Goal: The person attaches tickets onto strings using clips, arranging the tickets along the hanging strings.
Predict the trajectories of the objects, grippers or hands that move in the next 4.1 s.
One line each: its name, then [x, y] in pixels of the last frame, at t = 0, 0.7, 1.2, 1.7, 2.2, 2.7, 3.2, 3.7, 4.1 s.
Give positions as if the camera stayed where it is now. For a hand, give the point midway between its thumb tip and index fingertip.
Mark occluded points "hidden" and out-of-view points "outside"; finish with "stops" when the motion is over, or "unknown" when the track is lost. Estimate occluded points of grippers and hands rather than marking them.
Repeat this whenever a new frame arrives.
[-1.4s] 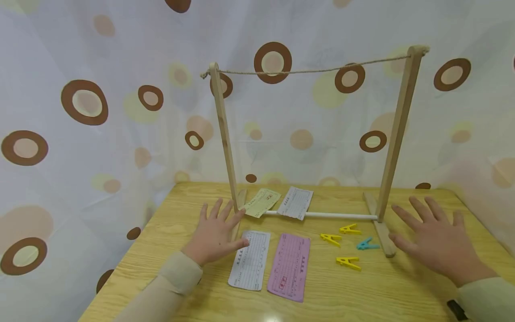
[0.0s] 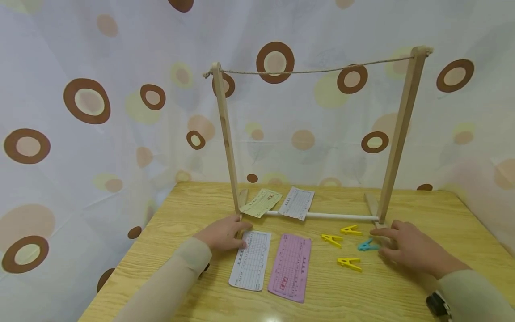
white ticket: [251, 260] [252, 255] [248, 253] [254, 251] [261, 225] [280, 196] [304, 183] [335, 161] [350, 142]
blue clip: [368, 246] [368, 247] [366, 247] [372, 243] [372, 231] [385, 181] [404, 125] [392, 72] [393, 45]
left hand: [257, 233] [252, 238] [250, 230] [253, 223] [258, 204] [273, 175] [296, 159] [325, 139] [338, 122]
right hand: [374, 240] [372, 243] [372, 244] [373, 237] [375, 227] [393, 180] [415, 118] [406, 66] [406, 43]

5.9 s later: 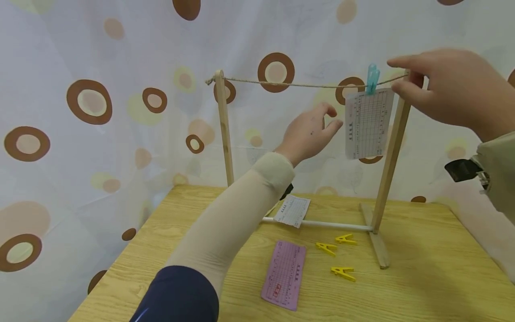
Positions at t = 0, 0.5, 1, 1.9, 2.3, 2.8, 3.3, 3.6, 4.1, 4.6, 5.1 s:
pink ticket: [284, 274] [284, 274] [284, 274] [284, 274] [284, 274] [284, 274] [282, 275] [278, 271] [280, 266] [285, 262] [288, 255]
yellow clip: [343, 273] [343, 273] [343, 273] [343, 273] [343, 273] [343, 273] [343, 273] [342, 272] [344, 268] [346, 260] [346, 239]
left hand: [341, 121] [331, 146] [326, 175] [300, 221] [293, 239] [287, 246] [282, 253] [279, 253] [282, 246] [286, 238] [289, 233]
right hand: [394, 79] [394, 101] [381, 143] [351, 224] [350, 246] [350, 269] [350, 273] [349, 273] [349, 265] [349, 253] [351, 235]

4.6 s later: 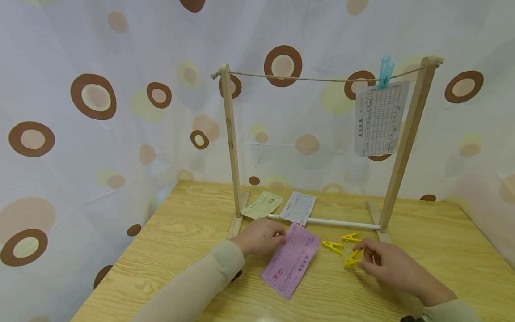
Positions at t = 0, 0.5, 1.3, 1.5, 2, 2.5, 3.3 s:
pink ticket: [291, 260] [295, 254] [305, 222] [306, 212] [308, 191] [314, 153] [322, 124]
yellow clip: [353, 259] [355, 238] [357, 196] [358, 183] [360, 132] [354, 93] [347, 77]
left hand: [292, 236] [294, 230] [298, 208] [297, 200] [299, 179] [303, 146] [309, 119]
right hand: [356, 251] [358, 234] [363, 194] [364, 180] [369, 131] [366, 88] [356, 67]

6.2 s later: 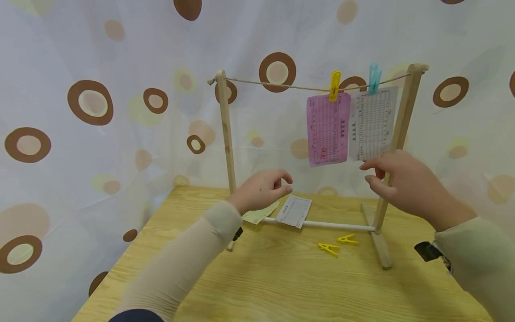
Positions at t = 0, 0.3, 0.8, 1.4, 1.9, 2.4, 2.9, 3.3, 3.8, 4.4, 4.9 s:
white ticket: [294, 211] [294, 211] [294, 211] [294, 211] [295, 212] [295, 212] [295, 216] [297, 214] [298, 213] [292, 202] [286, 197]
yellow clip: [348, 240] [348, 240] [348, 240] [348, 240] [347, 239] [348, 242] [349, 242] [350, 235] [349, 226] [347, 211] [339, 198]
left hand: [296, 187] [295, 199] [294, 206] [293, 211] [293, 212] [289, 214] [289, 211] [287, 210] [287, 209] [282, 205] [277, 201]
right hand: [365, 175] [358, 197] [354, 222] [355, 236] [352, 237] [355, 242] [356, 241] [356, 233] [353, 224] [353, 210] [349, 197]

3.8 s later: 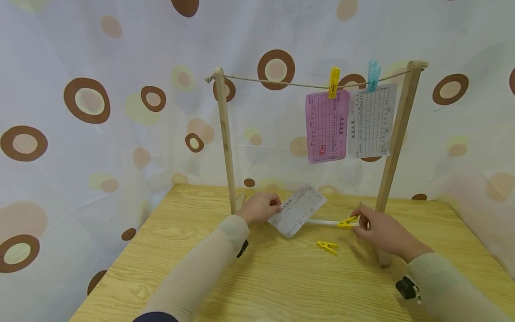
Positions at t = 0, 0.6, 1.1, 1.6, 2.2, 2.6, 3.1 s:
white ticket: [297, 211] [291, 200] [286, 195] [279, 188] [276, 169] [273, 150] [282, 129]
yellow clip: [348, 224] [346, 209] [339, 195] [342, 159] [328, 123] [316, 94] [302, 75]
left hand: [286, 207] [281, 203] [276, 199] [270, 192] [265, 177] [262, 161] [271, 142]
right hand: [352, 221] [352, 208] [348, 195] [352, 159] [339, 123] [328, 91] [318, 71]

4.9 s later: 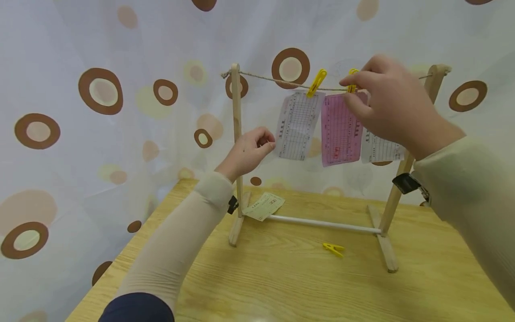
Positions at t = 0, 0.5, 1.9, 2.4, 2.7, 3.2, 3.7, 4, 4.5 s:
pale yellow ticket: [265, 207] [265, 207] [265, 207] [265, 207] [271, 204] [270, 207] [291, 220] [295, 233] [293, 240]
left hand: [280, 145] [278, 158] [267, 217] [268, 218] [269, 217] [276, 221] [297, 239] [305, 243] [292, 220]
right hand: [348, 94] [360, 127] [350, 234] [343, 249] [342, 250] [340, 250] [340, 252] [338, 250] [338, 248]

